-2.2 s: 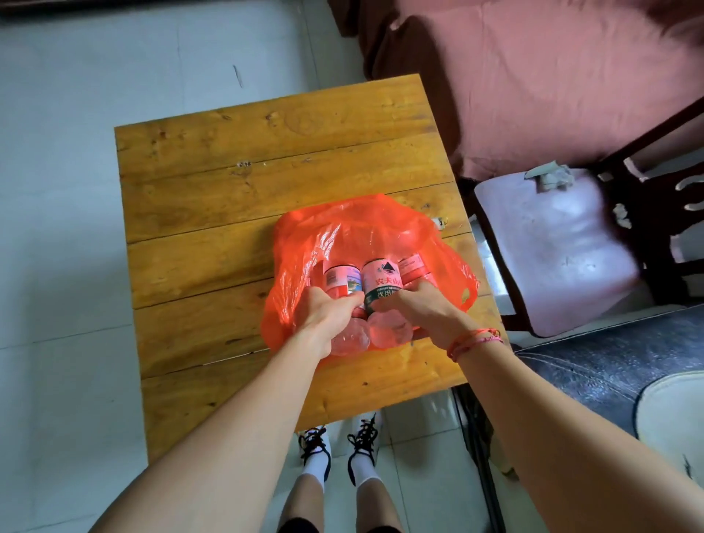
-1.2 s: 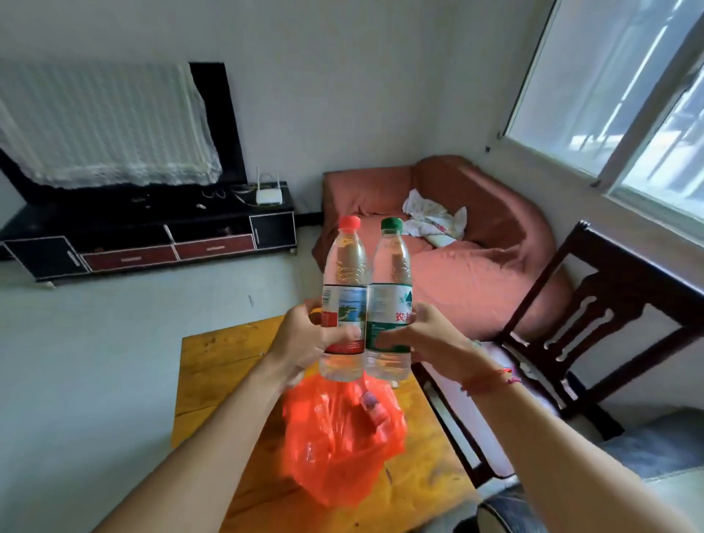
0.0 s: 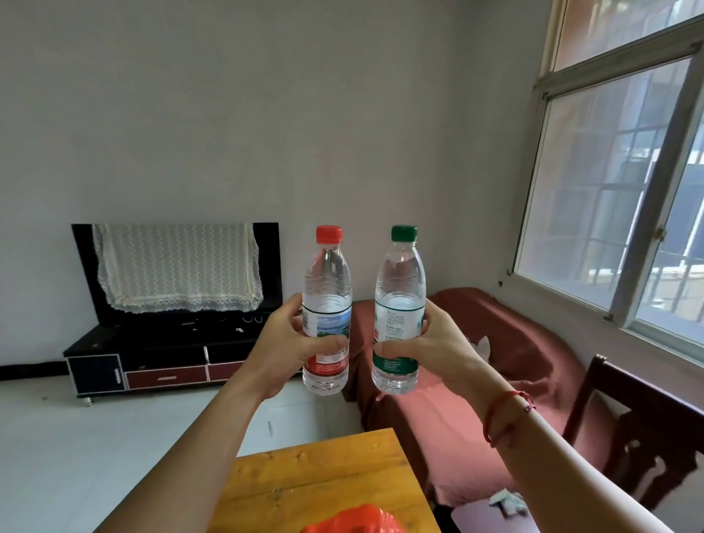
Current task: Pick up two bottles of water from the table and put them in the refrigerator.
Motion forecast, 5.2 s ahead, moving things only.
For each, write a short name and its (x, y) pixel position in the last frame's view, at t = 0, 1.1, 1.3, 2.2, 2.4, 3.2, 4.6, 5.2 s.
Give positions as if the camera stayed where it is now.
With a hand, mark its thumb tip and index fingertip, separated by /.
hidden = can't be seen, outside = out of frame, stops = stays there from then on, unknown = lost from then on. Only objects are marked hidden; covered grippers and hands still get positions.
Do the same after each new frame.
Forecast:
green-capped water bottle: (399, 312) outside hidden hidden hidden hidden hidden hidden
left hand: (342, 347)/(334, 305) outside unknown
right hand: (377, 353)/(387, 313) outside unknown

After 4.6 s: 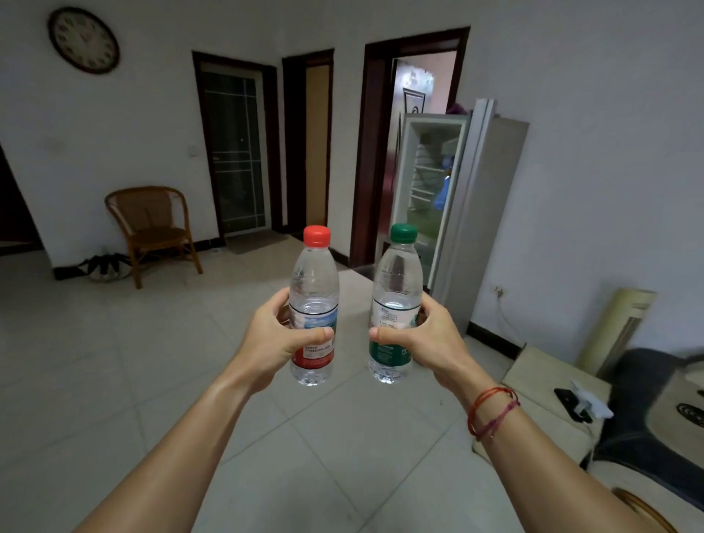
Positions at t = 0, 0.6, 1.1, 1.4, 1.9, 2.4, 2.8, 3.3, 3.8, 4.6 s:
red-capped water bottle: (313, 308) (322, 226) (306, 205) (307, 193) (324, 185) (359, 176) (393, 181) (414, 190) (421, 197) (438, 218)
green-capped water bottle: (395, 306) (367, 230) (341, 208) (336, 194) (347, 187) (377, 179) (405, 181) (414, 189) (413, 195) (436, 222)
left hand: (329, 337)/(320, 295) (331, 243)/(324, 220) (313, 218)/(308, 202) (311, 203)/(308, 191) (327, 192)/(325, 182) (361, 184)/(361, 175) (392, 189)/(396, 182) (408, 194)/(417, 191) (412, 201)/(422, 198) (430, 224)/(440, 217)
right hand: (370, 335)/(386, 299) (352, 244)/(362, 227) (331, 219)/(338, 207) (326, 204)/(333, 195) (337, 194)/(345, 186) (369, 186)/(376, 179) (398, 188)/(406, 182) (408, 196)/(418, 193) (408, 202)/(418, 199) (428, 226)/(440, 227)

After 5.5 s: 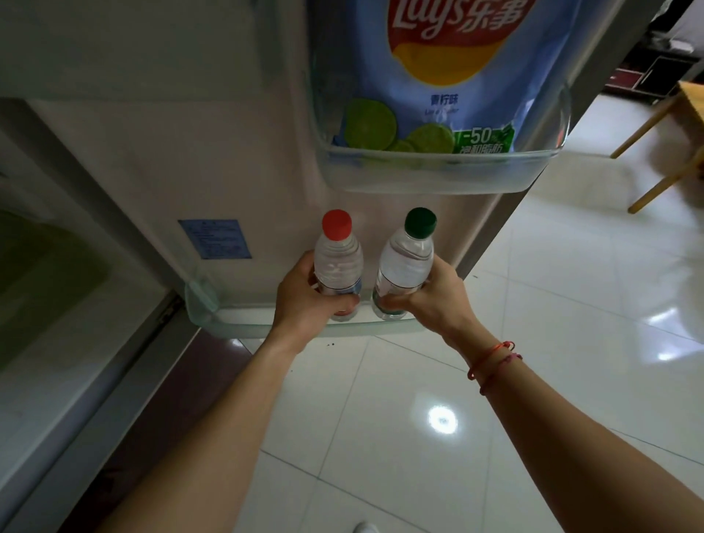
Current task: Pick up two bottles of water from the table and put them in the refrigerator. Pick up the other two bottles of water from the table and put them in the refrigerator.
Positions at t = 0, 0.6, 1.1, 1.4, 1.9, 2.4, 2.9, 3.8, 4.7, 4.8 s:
red-capped water bottle: (339, 267) (350, 272) (353, 272) (354, 273) (355, 279) (365, 306) stops
green-capped water bottle: (404, 267) (402, 275) (409, 273) (409, 273) (411, 279) stops
left hand: (357, 304)/(338, 261) (368, 307)/(348, 265) (371, 307)/(349, 258) (371, 308)/(350, 260) (364, 309)/(338, 260) (352, 315)/(313, 252) (340, 386)/(291, 281) (544, 368)/(484, 251) outside outside
right hand: (378, 301)/(397, 264) (380, 307)/(401, 269) (389, 304)/(412, 266) (388, 308)/(412, 268) (397, 306)/(428, 252) (409, 302)/(458, 248) (427, 355)/(465, 264) (641, 371)/outside unknown

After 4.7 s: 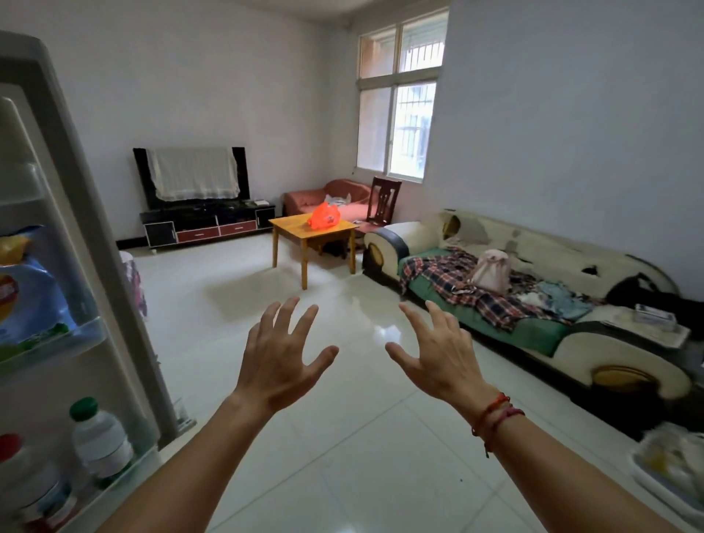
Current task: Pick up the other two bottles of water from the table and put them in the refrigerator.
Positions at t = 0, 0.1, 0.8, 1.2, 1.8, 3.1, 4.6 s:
left hand: (333, 347)/(313, 311) (341, 344)/(320, 309) (379, 315)/(356, 290) (370, 285)/(352, 268) (346, 240)/(335, 230) (336, 202)/(330, 199) (334, 190)/(328, 189)
right hand: (389, 341)/(404, 300) (395, 338)/(408, 297) (424, 308)/(431, 277) (403, 281)/(410, 258) (369, 240)/(376, 224) (350, 205)/(354, 198) (343, 192)/(345, 188)

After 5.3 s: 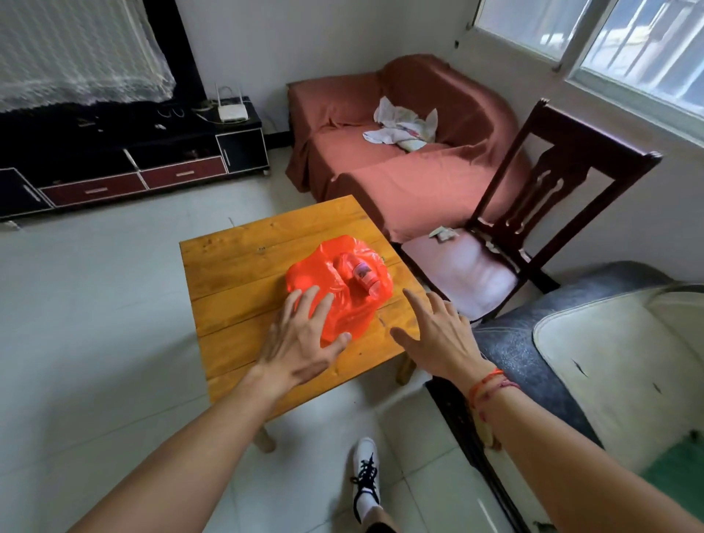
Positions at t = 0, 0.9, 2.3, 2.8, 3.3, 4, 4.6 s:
white-capped water bottle: hidden hidden hidden (311, 294) (324, 292) (324, 265) (317, 106)
red-capped water bottle: (364, 276) (364, 276) hidden (368, 287) (358, 287) (364, 276) (371, 120)
left hand: (346, 333)/(330, 293) (358, 280)/(347, 254) unknown
right hand: (391, 326)/(407, 284) (370, 280)/(375, 249) unknown

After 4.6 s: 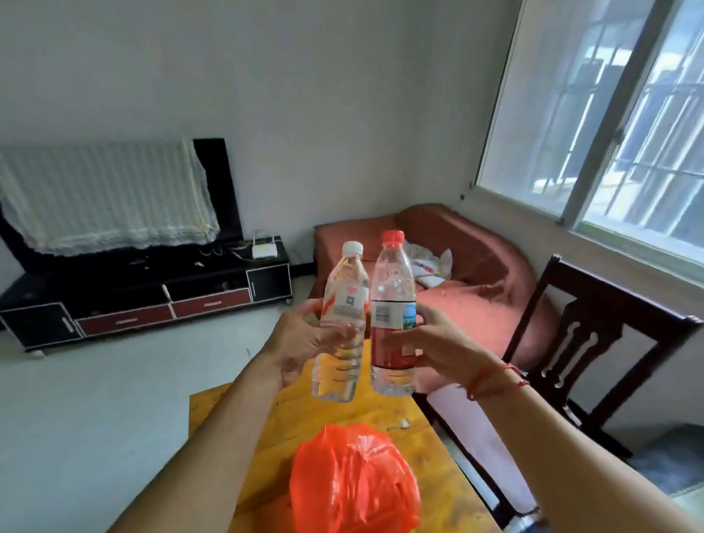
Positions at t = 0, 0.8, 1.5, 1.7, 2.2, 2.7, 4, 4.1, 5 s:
white-capped water bottle: (342, 324) (294, 219) (204, 237) (95, 279) hidden hidden hidden hidden hidden
red-capped water bottle: (394, 315) (402, 215) (338, 221) (261, 242) outside hidden hidden hidden hidden
left hand: (358, 338)/(345, 309) (309, 252)/(297, 203) (231, 276)/(208, 218) (131, 323)/(100, 257) unknown
right hand: (382, 350)/(378, 323) (384, 243)/(391, 208) (325, 256)/(326, 214) (244, 289)/(243, 237) outside unknown

